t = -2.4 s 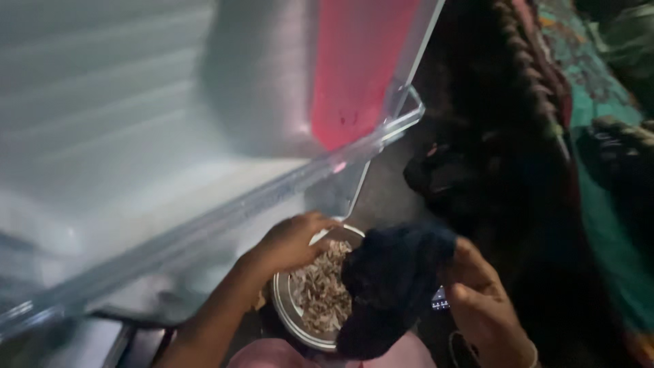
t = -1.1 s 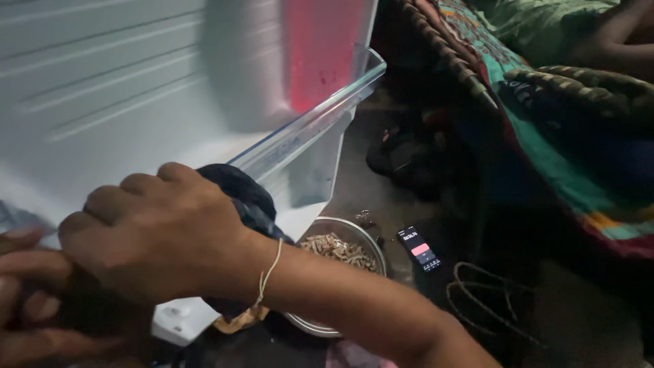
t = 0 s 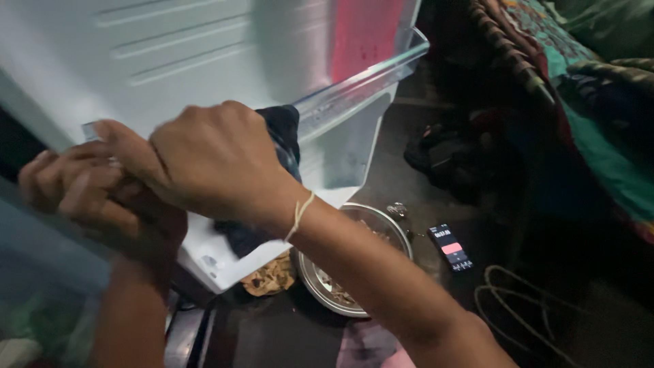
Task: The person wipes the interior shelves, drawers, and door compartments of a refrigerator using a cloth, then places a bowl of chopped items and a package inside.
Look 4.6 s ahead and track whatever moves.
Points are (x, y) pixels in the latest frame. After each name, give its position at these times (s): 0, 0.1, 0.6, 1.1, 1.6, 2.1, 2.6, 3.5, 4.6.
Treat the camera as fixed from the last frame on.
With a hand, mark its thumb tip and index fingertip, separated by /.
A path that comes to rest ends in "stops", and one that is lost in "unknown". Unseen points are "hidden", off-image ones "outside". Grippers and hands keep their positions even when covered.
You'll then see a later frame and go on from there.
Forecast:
dark blue cloth: (274, 153) (259, 176) (399, 124) (392, 124) (287, 143) (310, 148) (319, 181) (281, 173) (217, 216)
refrigerator door: (240, 102) (245, 99) (265, 114) (263, 111) (257, 93) (265, 100) (266, 109) (268, 110) (269, 120)
left hand: (125, 177)/(117, 168) (122, 180)/(114, 172) (130, 182)/(122, 174) (136, 169)/(132, 158) (132, 168)/(127, 159) (126, 170)/(132, 156) (140, 172)/(138, 153) (176, 186)/(59, 125) (186, 196)/(87, 142)
right hand: (129, 142)/(200, 171) (132, 152)/(201, 167) (371, 47)/(376, 65) (384, 44)/(378, 77) (183, 125)/(178, 123) (273, 174)/(289, 150) (310, 121)/(310, 102) (280, 136)/(275, 128) (198, 270)/(204, 221)

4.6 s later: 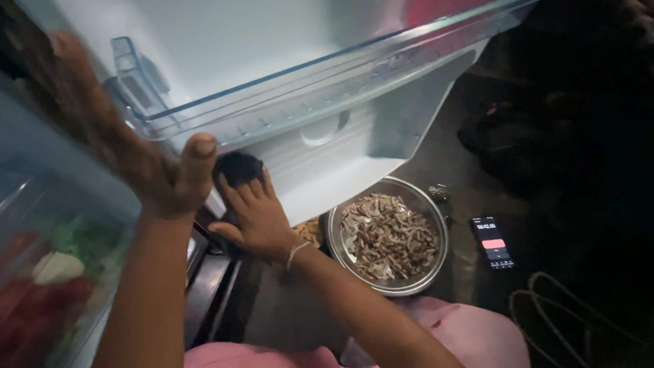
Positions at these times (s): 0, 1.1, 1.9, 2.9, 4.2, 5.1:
dark blue cloth: (238, 172) (393, 163) (428, 109) (410, 133) (371, 166) (355, 174)
refrigerator door: (307, 72) (342, 93) (342, 64) (329, 79) (341, 82) (329, 85)
left hand: (203, 148)/(91, 67) (263, 215)/(189, 212) (260, 207)/(186, 200) (255, 210)/(178, 206) (257, 210)/(183, 205) (259, 207)/(182, 205)
right hand: (214, 226)/(225, 175) (393, 170)/(397, 159) (431, 105)/(433, 93) (398, 152)/(404, 135) (363, 173)/(376, 156) (353, 197)/(357, 173)

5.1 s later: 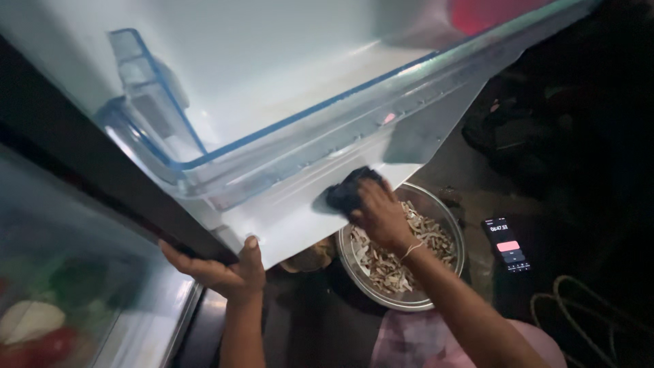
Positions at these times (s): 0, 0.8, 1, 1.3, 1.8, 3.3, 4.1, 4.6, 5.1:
dark blue cloth: (353, 191) (348, 215) (291, 302) (318, 225) (272, 235) (271, 232) (379, 176) (360, 190) (278, 252)
refrigerator door: (322, 102) (320, 90) (347, 89) (381, 82) (382, 95) (378, 104) (369, 102) (366, 110) (362, 100)
left hand: (252, 241)/(164, 247) (249, 243)/(163, 253) (247, 254)/(169, 240) (192, 269)/(187, 216) (162, 300)/(177, 218) (176, 292)/(177, 213) (158, 299)/(159, 220) (167, 295)/(163, 220) (160, 296)/(161, 223)
right hand: (352, 216)/(354, 190) (343, 244)/(356, 228) (313, 291)/(314, 273) (353, 192)/(333, 192) (257, 249)/(261, 237) (282, 242)/(274, 227) (376, 176)/(383, 160) (345, 203)/(362, 188) (276, 274)/(272, 252)

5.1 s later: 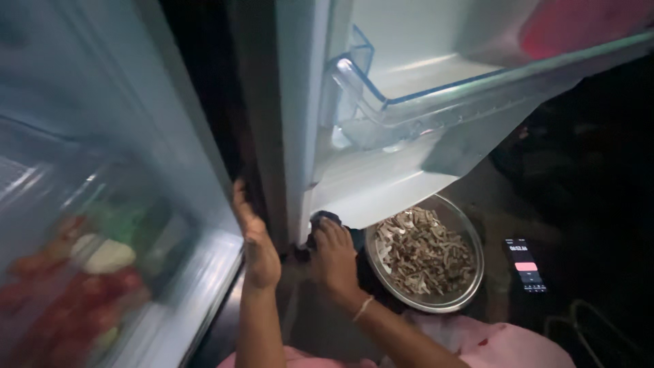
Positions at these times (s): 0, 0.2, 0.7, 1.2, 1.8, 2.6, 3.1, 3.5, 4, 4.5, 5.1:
dark blue cloth: (323, 227) (306, 259) (257, 118) (279, 218) (292, 270) (318, 217) (332, 250) (246, 283) (192, 268) outside (250, 283)
refrigerator door: (445, 92) (432, 88) (372, 94) (453, 39) (458, 73) (471, 78) (415, 131) outside stops
left hand: (244, 236)/(239, 178) (230, 235)/(241, 175) (202, 233)/(242, 174) (209, 228)/(241, 176) (271, 192)/(201, 179) (312, 181)/(231, 174) (332, 229)/(254, 195) outside outside outside outside
right hand: (318, 247)/(317, 226) (319, 265)/(310, 242) (241, 158)/(218, 130) (285, 248)/(272, 228) (317, 270)/(302, 262) (320, 237)/(320, 213) (324, 240)/(329, 223) (256, 266)/(242, 246) (173, 307)/(179, 271) outside (253, 299)/(224, 286)

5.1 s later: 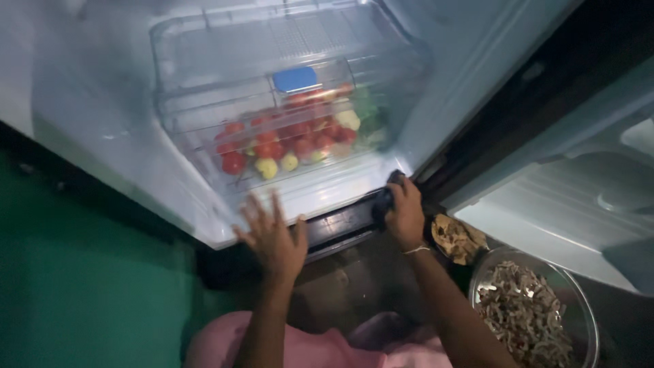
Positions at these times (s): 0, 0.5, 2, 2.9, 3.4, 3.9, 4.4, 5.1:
dark blue cloth: (388, 202) (322, 223) (354, 267) stops
steel bowl of chopped pieces: (531, 315) (531, 315) (539, 316) (525, 304) (504, 334) (407, 327) (387, 320) (381, 239)
left hand: (295, 216)/(258, 198) (329, 218)/(293, 194) (315, 226)/(291, 196) (361, 277)/(347, 239) (420, 301)/(416, 265) (440, 284)/(461, 268) (404, 258)/(415, 246) (324, 261)/(320, 256)
right hand: (390, 212)/(384, 188) (314, 244)/(316, 224) (477, 289)/(488, 276) (546, 355)/(542, 356) outside outside (467, 353)/(457, 350) (495, 276)/(476, 266)

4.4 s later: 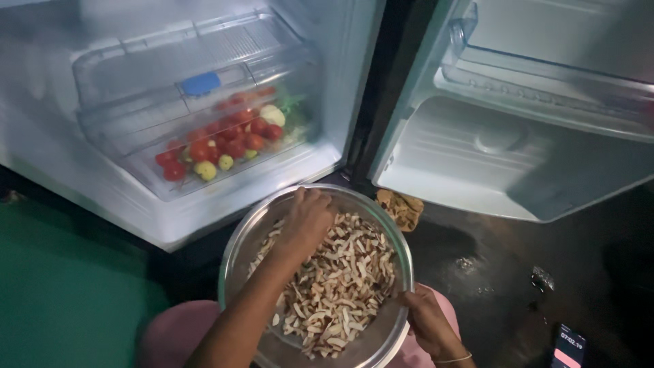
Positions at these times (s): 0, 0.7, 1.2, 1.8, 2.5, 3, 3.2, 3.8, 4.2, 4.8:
dark blue cloth: (308, 249) (308, 249) (308, 249) (308, 249) (313, 245) (336, 186) (332, 136) (288, 181) (292, 87) (236, 72)
steel bowl of chopped pieces: (317, 278) (286, 200) (144, 30) (121, 15) (150, 24) stops
left hand: (324, 219)/(333, 207) (268, 242)/(265, 239) (268, 207)/(266, 204) (269, 206)/(268, 206) (243, 203)/(233, 190) (261, 252)/(230, 199) (258, 254)/(230, 198) (249, 239)/(229, 192) (163, 137)/(131, 118) (171, 123)/(134, 108)
right hand: (400, 298)/(392, 297) (392, 214)/(384, 212) (249, 50)/(246, 50) (203, 14)/(208, 36) (318, 260)/(321, 241) (345, 178)/(346, 175) (328, 147)/(334, 129) (296, 186)/(289, 176) (312, 78)/(308, 67) (211, 81)/(222, 53)

